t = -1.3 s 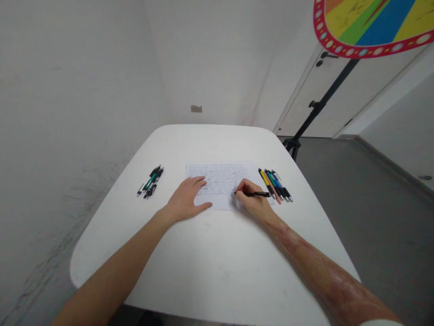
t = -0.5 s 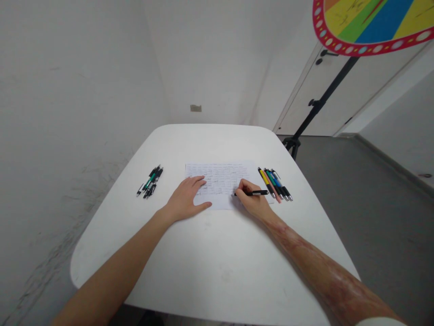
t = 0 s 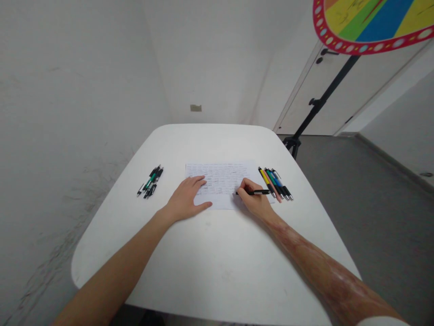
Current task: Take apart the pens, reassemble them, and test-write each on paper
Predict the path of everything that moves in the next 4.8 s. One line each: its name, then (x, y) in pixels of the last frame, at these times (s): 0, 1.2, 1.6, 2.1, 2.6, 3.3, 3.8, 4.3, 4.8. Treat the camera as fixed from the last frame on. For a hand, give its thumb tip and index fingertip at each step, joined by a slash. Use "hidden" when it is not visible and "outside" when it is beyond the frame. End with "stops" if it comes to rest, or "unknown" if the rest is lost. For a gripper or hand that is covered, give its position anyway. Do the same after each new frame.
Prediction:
black ballpoint pen: (254, 192) (255, 192) (257, 192) (251, 187) (244, 180) (253, 169) (282, 157) (283, 180) (279, 181)
left hand: (210, 204)/(208, 183) (210, 203)/(209, 183) (210, 204)/(208, 183) (210, 204)/(208, 183) (210, 204)/(208, 183) (211, 210)/(214, 192) (210, 208)/(211, 200) (210, 208)/(211, 201) (208, 202)/(205, 198)
right hand: (239, 191)/(244, 195) (241, 190)/(247, 195) (241, 191)/(248, 195) (238, 182)/(239, 185) (247, 183)/(234, 174) (265, 170)/(242, 164) (277, 162)/(281, 172) (282, 179)/(287, 184) (278, 178)/(282, 181)

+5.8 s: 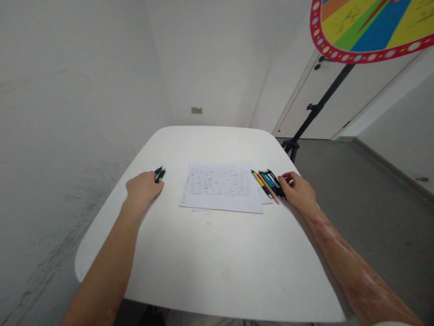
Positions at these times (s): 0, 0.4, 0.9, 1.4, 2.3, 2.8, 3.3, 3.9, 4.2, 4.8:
clear retractable pen with black grip: (160, 177) (161, 177) (212, 182) (217, 189) (218, 190) (217, 189) (216, 190) stops
small silver pen tip cone: hidden hidden (224, 177) (234, 185) (235, 188) (234, 187) (234, 187) (232, 188) stops
left hand: (160, 182)/(154, 183) (160, 184)/(157, 185) (207, 187)/(206, 184) (212, 193)/(211, 191) (212, 194)/(212, 191) (213, 195)/(210, 187) (211, 194)/(209, 194) stops
right hand: (279, 177)/(281, 181) (280, 177)/(281, 182) (250, 179)/(249, 177) (230, 187)/(230, 185) (235, 185)/(238, 190) (234, 187)/(235, 188) (233, 187)/(235, 189) (231, 189)/(233, 189) (230, 191)/(232, 190) (229, 192)/(231, 191)

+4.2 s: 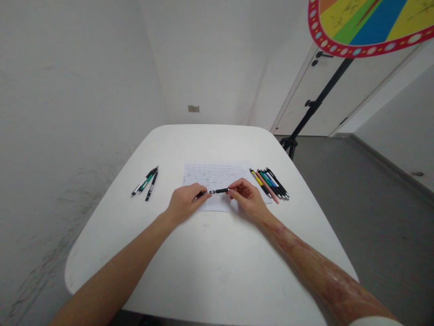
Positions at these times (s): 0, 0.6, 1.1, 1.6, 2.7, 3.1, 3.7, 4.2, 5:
clear retractable pen with black grip: (212, 192) (210, 193) (208, 193) (208, 193) (201, 197) (199, 196) (202, 198) stops
small silver pen tip cone: (229, 189) (227, 191) (230, 187) (228, 189) (222, 199) (228, 192) hidden hidden hidden
left hand: (208, 195)/(205, 195) (209, 196)/(205, 196) (210, 196)/(205, 196) (209, 195)/(208, 193) (213, 199)/(198, 204) (209, 195)/(195, 202) (214, 199)/(201, 204) (210, 199)/(203, 199) (208, 200)/(206, 198)
right hand: (228, 191)/(230, 190) (226, 193)/(229, 191) (230, 189)/(228, 187) (229, 190)/(228, 190) (221, 201)/(220, 200) (231, 195)/(228, 194) (218, 204)/(216, 202) (228, 198)/(227, 201) (224, 197)/(222, 199)

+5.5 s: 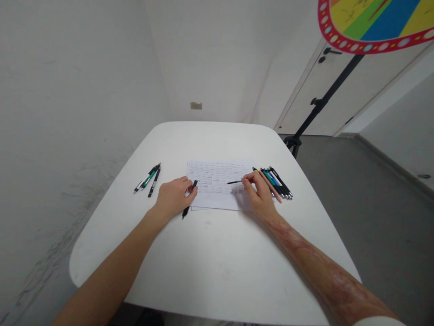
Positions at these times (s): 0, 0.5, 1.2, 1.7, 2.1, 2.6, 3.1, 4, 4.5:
thin pen ink refill: (240, 181) (231, 186) (201, 192) (201, 193) (201, 193) (204, 190) (210, 196) (213, 197) (231, 191)
left hand: (195, 188)/(189, 192) (211, 199)/(205, 198) (201, 197)/(193, 205) (186, 181)/(183, 185) (193, 182)/(188, 184) (202, 192)/(199, 193) (207, 196)/(206, 197) (211, 196)/(211, 198) (214, 197)/(209, 192)
right hand: (245, 180)/(244, 183) (235, 185)/(235, 189) (221, 198)/(228, 201) (245, 180)/(244, 186) (230, 192)/(229, 190) (223, 198)/(223, 197) (232, 188)/(233, 186) (225, 194)/(226, 192) (226, 194)/(225, 193)

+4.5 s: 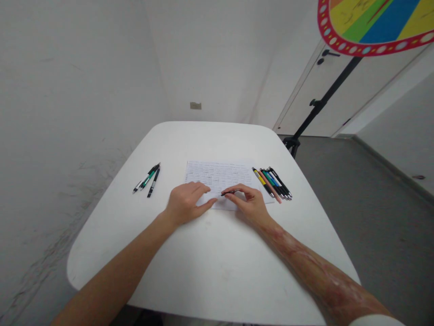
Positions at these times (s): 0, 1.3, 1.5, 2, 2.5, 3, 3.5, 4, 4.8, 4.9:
thin pen ink refill: (230, 192) (243, 183) (242, 183) (231, 192) (227, 192) hidden hidden hidden hidden hidden
left hand: (213, 197)/(209, 192) (204, 198)/(201, 199) (204, 197)/(201, 198) (209, 198)/(207, 197) stops
right hand: (225, 195)/(224, 193) (240, 183)/(240, 184) (240, 184)/(239, 183) (226, 196)/(226, 193) (229, 193)/(229, 195) stops

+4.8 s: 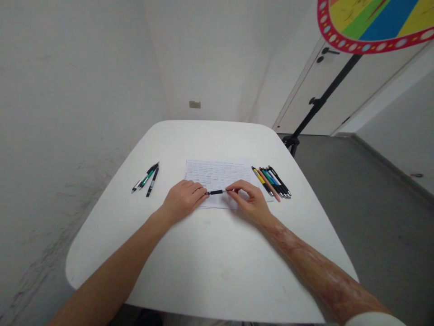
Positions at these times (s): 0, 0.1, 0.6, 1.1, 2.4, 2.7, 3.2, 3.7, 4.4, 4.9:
right hand: (229, 192)/(227, 192) (229, 191)/(227, 192) (226, 194)/(225, 193) (230, 190)/(229, 198) (228, 192)/(230, 202) (227, 195)/(230, 200) (228, 192)/(237, 206) (226, 195)/(236, 206) (227, 195)/(232, 204) (228, 191)/(223, 192)

